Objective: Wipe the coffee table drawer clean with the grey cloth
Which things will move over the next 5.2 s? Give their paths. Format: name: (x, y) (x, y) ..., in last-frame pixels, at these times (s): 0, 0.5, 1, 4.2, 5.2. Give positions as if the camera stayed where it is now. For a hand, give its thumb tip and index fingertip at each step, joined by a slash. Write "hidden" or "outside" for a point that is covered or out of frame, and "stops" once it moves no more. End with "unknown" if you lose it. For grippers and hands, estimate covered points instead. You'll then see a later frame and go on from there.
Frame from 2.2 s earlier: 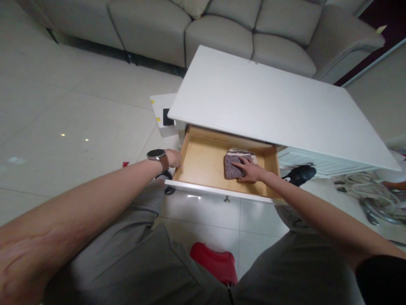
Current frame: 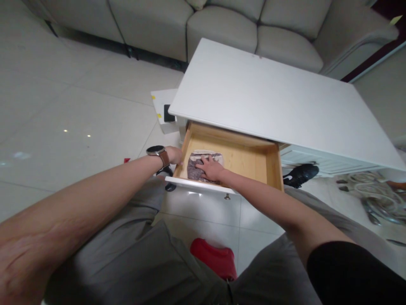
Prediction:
grey patterned cloth: (203, 165) (200, 147) (254, 159) (283, 191) (178, 183)
right hand: (201, 177)/(196, 167) (199, 155)/(197, 145) (253, 162)/(248, 153) (284, 194)/(272, 188) (189, 197)/(178, 177)

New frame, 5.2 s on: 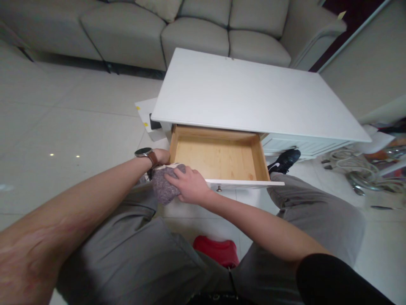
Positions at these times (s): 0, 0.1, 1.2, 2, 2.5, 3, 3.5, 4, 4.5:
grey patterned cloth: (167, 182) (188, 183) (246, 151) (184, 148) (222, 150) (264, 149) (263, 149) (250, 150) (189, 147)
wooden drawer with white front: (218, 164) (217, 164) (217, 150) (216, 150) (215, 149) (217, 149) stops
left hand: (170, 166)/(166, 166) (171, 166)/(164, 167) (173, 149)/(172, 150) (167, 147)/(169, 147) (169, 148)/(170, 147) (170, 147)/(171, 144) (170, 147)/(169, 148) stops
right hand: (179, 193)/(167, 177) (198, 193)/(186, 176) (248, 159)/(246, 144) (180, 156)/(180, 140) (223, 159)/(222, 145) (264, 158)/(267, 147) (261, 158)/(264, 146) (248, 159)/(250, 146) (187, 147)/(186, 141)

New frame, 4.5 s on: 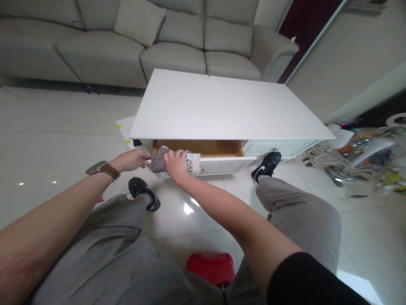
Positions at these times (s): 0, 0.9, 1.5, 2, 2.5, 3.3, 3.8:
grey patterned cloth: (171, 161) (246, 147) (246, 169) (223, 168) (241, 162) hidden hidden
right hand: (169, 161)/(168, 156) (244, 153)/(248, 149) (250, 164)/(249, 165) (224, 165)/(220, 162) (242, 157)/(236, 154) unknown

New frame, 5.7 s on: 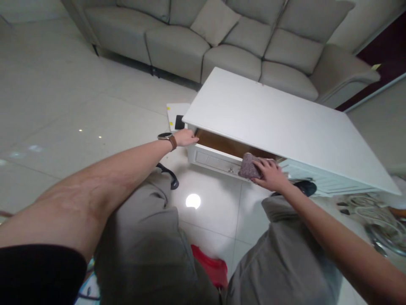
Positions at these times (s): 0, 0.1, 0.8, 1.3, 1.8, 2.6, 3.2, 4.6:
grey patterned cloth: hidden (252, 165) (229, 160) (253, 148) (280, 136) stops
left hand: (199, 139)/(191, 145) (199, 140)/(191, 145) (202, 143)/(192, 149) (203, 149)/(193, 151) unknown

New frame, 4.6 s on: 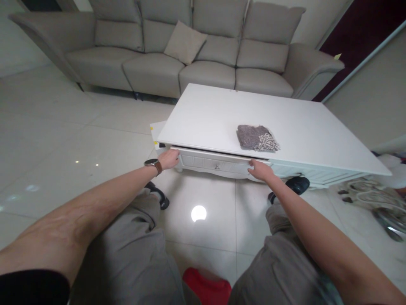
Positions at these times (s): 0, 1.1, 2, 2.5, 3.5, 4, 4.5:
right hand: (249, 169)/(249, 164) (252, 169)/(253, 164) (247, 168)/(250, 162) (246, 169)/(249, 161) (249, 172)/(246, 173) (255, 165)/(252, 167) (251, 157)/(252, 162)

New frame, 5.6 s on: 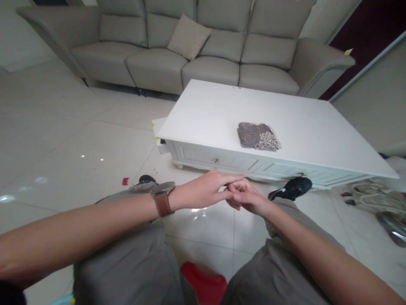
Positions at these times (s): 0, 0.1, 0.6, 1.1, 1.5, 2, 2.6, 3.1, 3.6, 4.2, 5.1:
left hand: (240, 197)/(256, 184) (236, 194)/(250, 186) (233, 195)/(245, 192) (235, 211)/(248, 198) (230, 218)/(245, 212) (237, 199)/(237, 192) (224, 193)/(233, 191) (234, 188)/(225, 188) (232, 189)/(230, 190) (239, 210)/(244, 200) (227, 232)/(235, 225)
right hand: (232, 198)/(239, 200) (229, 204)/(236, 203) (225, 209)/(230, 209) (224, 201)/(238, 226) (224, 198)/(234, 230) (230, 179)/(235, 196) (218, 189)/(222, 197) (228, 176)/(228, 183) (225, 184)/(220, 184) (231, 181)/(221, 208) (213, 194)/(220, 213)

